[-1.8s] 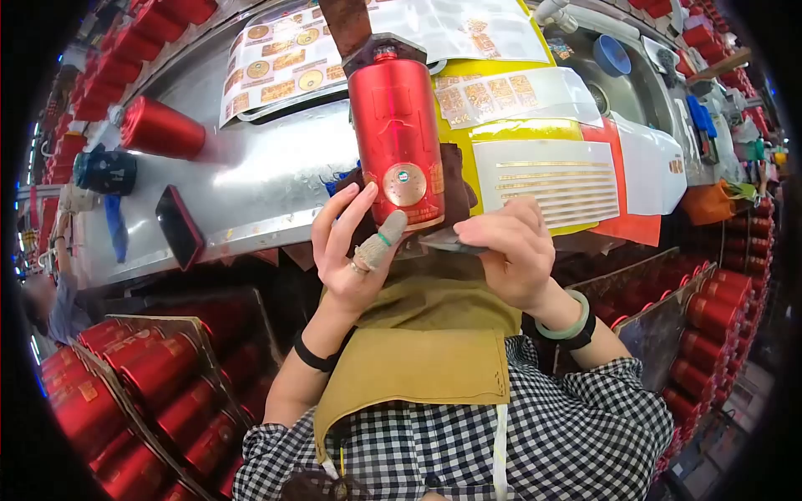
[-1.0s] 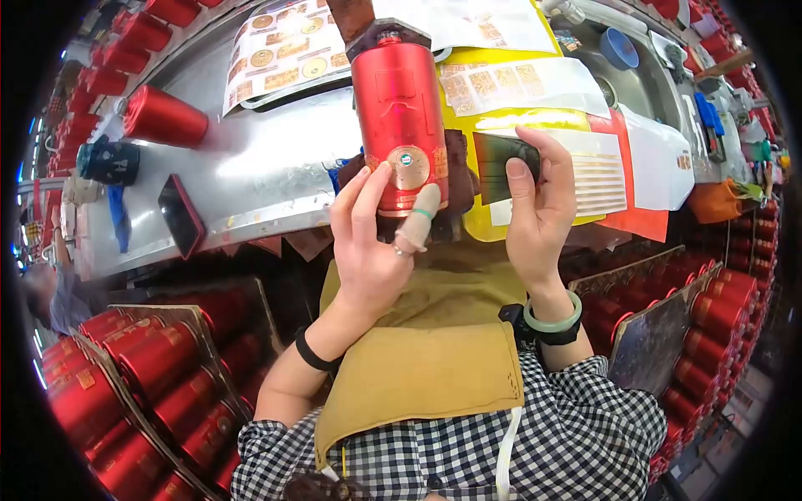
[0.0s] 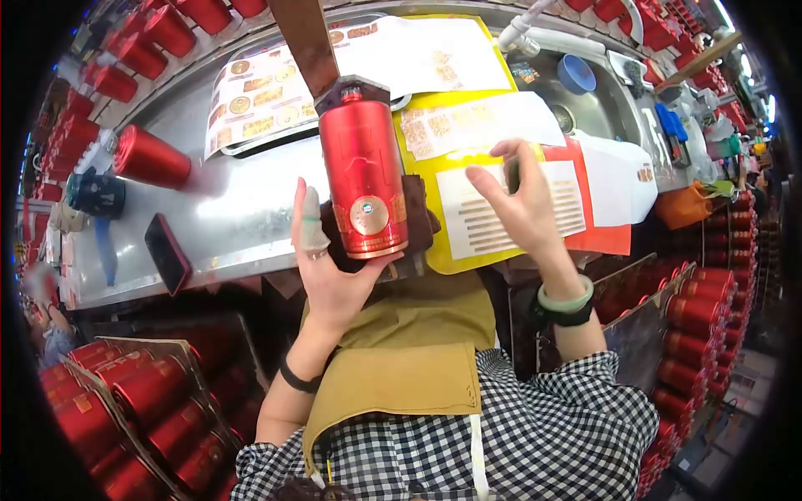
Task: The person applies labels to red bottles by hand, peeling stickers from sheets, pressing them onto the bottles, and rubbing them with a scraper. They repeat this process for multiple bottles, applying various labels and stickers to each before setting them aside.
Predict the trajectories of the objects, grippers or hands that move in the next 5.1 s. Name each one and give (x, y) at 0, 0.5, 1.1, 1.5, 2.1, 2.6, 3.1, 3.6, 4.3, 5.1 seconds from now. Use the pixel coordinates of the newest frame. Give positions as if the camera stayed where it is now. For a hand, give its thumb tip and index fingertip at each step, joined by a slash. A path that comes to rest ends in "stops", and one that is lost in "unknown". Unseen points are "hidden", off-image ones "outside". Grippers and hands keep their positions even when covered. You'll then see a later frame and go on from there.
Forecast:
gold decal with two large characters: (644, 174) (644, 174) (644, 174) (644, 174) hidden hidden hidden (549, 117) (507, 167) hidden
left hand: (391, 246)/(318, 185) (392, 241)/(334, 172) (385, 236)/(332, 171) (380, 234)/(332, 172) (376, 235)/(326, 172) (385, 231)/(329, 166) (366, 291)/(309, 237) (298, 300)/(281, 303) (277, 273)/(266, 274) (193, 253)/(188, 260)
right hand: (483, 169)/(488, 157) (538, 139)/(522, 122) (589, 114)/(594, 122) (638, 176)/(652, 184) (625, 152)/(628, 145) (622, 142)/(623, 145) (570, 106)/(567, 105) (571, 79)/(574, 77) (533, 79)/(539, 78) (517, 86)/(524, 88)

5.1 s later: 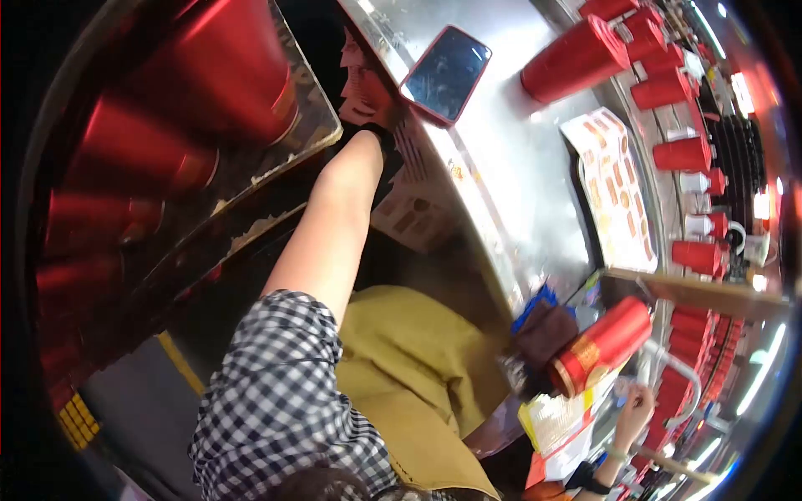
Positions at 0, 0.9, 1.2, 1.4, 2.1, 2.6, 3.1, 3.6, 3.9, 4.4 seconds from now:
dark flat scraper: hidden hidden hidden hidden hidden hidden hidden hidden (615, 393) (643, 401)
sheet of large gold character decals: hidden hidden hidden hidden hidden hidden (319, 69) (394, 63) (580, 163) (650, 340)
left hand: (386, 79)/(373, 71) (353, 60)/(345, 56) (351, 57)/(342, 54) (347, 53)/(340, 51) (344, 43)/(339, 41) (349, 42)/(344, 40) (337, 51)/(329, 48) (399, 118)/(363, 93) (498, 160)/(492, 117) (589, 280)/(604, 243)
right hand: (635, 388)/(633, 391) (632, 390)/(632, 391) (623, 398)/(621, 397) (620, 401)/(619, 397) (618, 393)/(617, 391) (612, 400)/(610, 399) (613, 397)/(613, 397) (625, 376)/(624, 375) (609, 373)/(612, 374) (636, 387)/(638, 385)

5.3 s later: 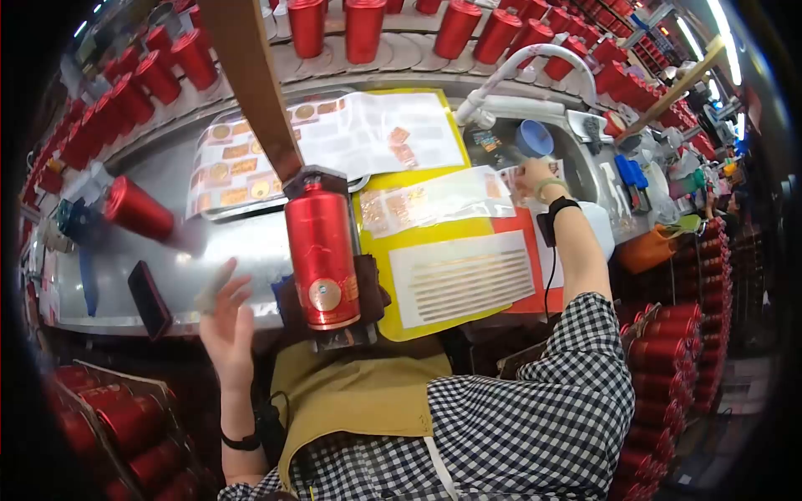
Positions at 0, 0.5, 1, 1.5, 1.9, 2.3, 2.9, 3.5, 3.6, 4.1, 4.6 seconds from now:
dark flat scraper: (486, 172) (468, 160) (341, 214) (342, 197) (346, 191) (346, 191) (346, 192) (366, 212) (364, 212) (363, 213) (356, 192)
gold decal with two large characters: (431, 195) (425, 176) (309, 249) (314, 239) stops
sheet of large gold character decals: (533, 178) (509, 174) stops
left hand: (242, 307)/(224, 268) (341, 310)/(284, 238) (319, 289)/(276, 220) (321, 254)/(291, 210) (321, 250)/(290, 208) (322, 251)/(290, 209) (321, 250)/(289, 208) (300, 222)/(287, 194) (299, 222)/(288, 194) (300, 220)/(289, 191) (318, 229)/(292, 192)
right hand: (520, 174)/(522, 175) (434, 163)/(433, 158) (315, 224)/(311, 220) (313, 211)/(304, 191) (314, 205)/(306, 181) (314, 205)/(305, 182) (314, 205)/(305, 181) (327, 215)/(336, 193) (323, 213)/(334, 190) (320, 217)/(333, 189) (313, 203)/(326, 188)

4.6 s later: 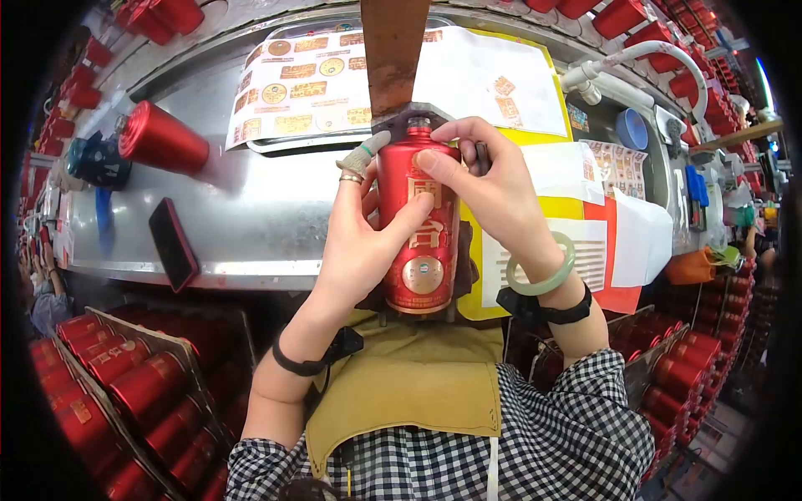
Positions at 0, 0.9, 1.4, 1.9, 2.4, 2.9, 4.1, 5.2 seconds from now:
dark flat scraper: (481, 158) (495, 235) (490, 205) (490, 216) (494, 218) (416, 138) (519, 127) (451, 177)
left hand: (428, 199)/(387, 138) (397, 205)/(377, 150) (417, 219)/(379, 152) (413, 219)/(378, 154) (427, 232)/(383, 152) (342, 188)/(379, 162) (423, 244)/(437, 174) (439, 306)/(387, 212)
right hand: (424, 162)/(436, 141) (470, 175)/(463, 150) (458, 196)/(456, 162) (446, 230)/(456, 167) (450, 235)/(459, 169) (459, 154)/(432, 121) (524, 131)/(528, 100) (468, 178)/(464, 165)

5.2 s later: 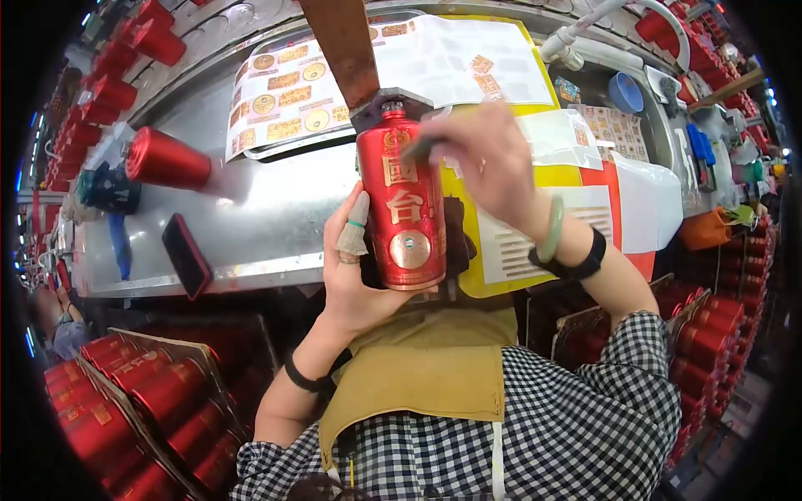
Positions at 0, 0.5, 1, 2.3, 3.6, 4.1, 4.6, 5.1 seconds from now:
red bottle: (402, 200) (402, 200) (397, 194) (403, 201) (379, 218) (387, 210) (372, 229) (387, 204)
dark flat scraper: (419, 148) (477, 79) hidden (454, 65) hidden (574, 88) (482, 157) (498, 211)
gold square seal decal with script: hidden hidden hidden hidden hidden hidden (379, 190) (426, 192)
left hand: (433, 281)/(366, 191) (425, 229)/(404, 142) (319, 242)/(328, 160) (421, 272)/(352, 199) (400, 281)/(368, 222) (419, 291)/(368, 184) (356, 186)/(324, 107) (408, 284)/(341, 188)
right hand: (438, 148)/(427, 134) (482, 84)/(480, 63) (388, 267)/(391, 264) (463, 73)/(462, 54) (569, 86)/(572, 87) (545, 82)/(547, 81) (418, 165)/(408, 128) (440, 208)/(439, 196)

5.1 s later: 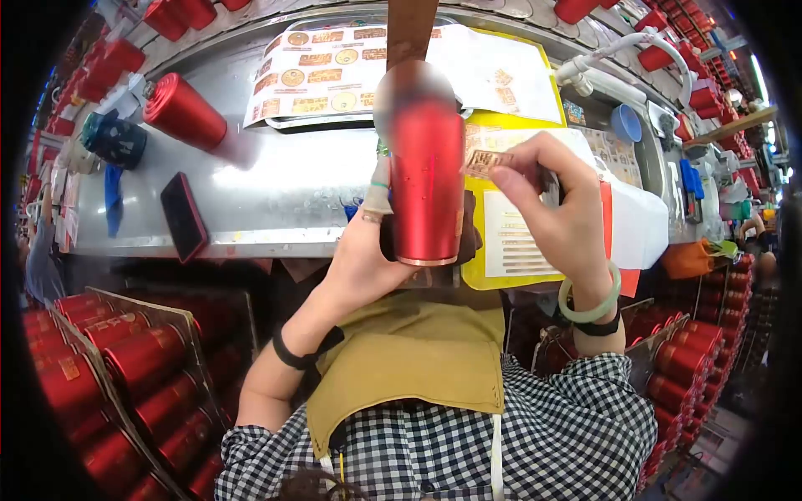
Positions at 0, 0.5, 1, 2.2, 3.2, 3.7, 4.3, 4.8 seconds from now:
dark flat scraper: (548, 185) (490, 165) (484, 142) (489, 147) (456, 233) (460, 234) (505, 196) (515, 163)
gold square seal decal with script: (486, 162) (437, 160) (432, 163) (434, 164) (437, 164) (442, 162) stops
left hand: (436, 261)/(385, 156) (441, 198)/(389, 131) (439, 187)/(400, 132) (444, 189)/(402, 134) (425, 174)/(401, 132) (430, 174)/(405, 131) (391, 145)/(391, 132) (456, 183)/(413, 130)
right hand: (496, 178)/(497, 167) (446, 164)/(453, 159) (430, 142)/(456, 126) (437, 143)/(458, 129) (453, 222)/(452, 202) (458, 220)/(457, 199) (512, 182)/(504, 168) (514, 131)/(499, 118)

